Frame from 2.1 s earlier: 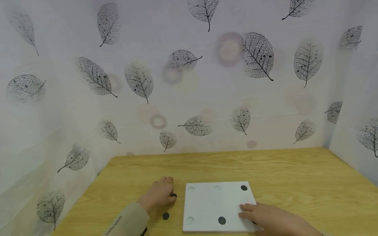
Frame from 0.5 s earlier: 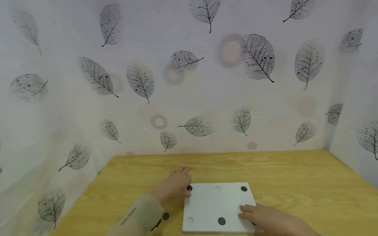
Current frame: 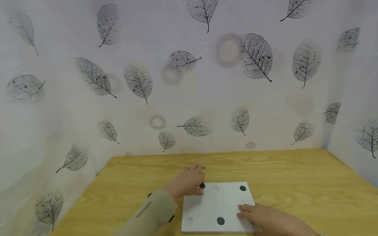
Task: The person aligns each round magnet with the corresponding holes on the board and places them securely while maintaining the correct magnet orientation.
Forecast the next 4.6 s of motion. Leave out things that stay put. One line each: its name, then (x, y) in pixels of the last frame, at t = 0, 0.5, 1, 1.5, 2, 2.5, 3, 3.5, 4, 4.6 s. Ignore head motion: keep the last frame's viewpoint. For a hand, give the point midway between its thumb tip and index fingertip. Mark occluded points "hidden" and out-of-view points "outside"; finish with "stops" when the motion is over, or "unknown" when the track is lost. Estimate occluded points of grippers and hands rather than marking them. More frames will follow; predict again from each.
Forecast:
round black magnet: (203, 186) (214, 186) (216, 188) stops
left hand: (199, 189) (212, 189) (214, 188) (216, 189) (216, 189) (213, 192) (203, 196) (187, 202) (173, 209) (168, 217)

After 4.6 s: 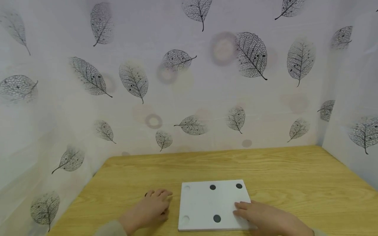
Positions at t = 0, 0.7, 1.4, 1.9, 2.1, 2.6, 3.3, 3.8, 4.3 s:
round black magnet: (162, 215) (162, 215) (162, 215) (168, 212) (175, 210) (185, 216) (186, 219) stops
left hand: (165, 216) (162, 219) (160, 219) (167, 215) (173, 213) (183, 220) (184, 224) stops

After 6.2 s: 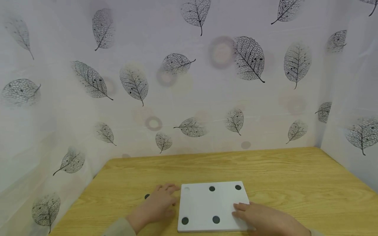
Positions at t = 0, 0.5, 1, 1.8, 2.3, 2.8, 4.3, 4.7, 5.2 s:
round black magnet: (147, 197) (147, 197) (147, 197) (147, 196) (148, 196) (148, 196) (181, 189) (186, 188) (187, 190)
left hand: (173, 211) (160, 204) (151, 200) (146, 200) (146, 199) (144, 200) (179, 193) (183, 192) (184, 193)

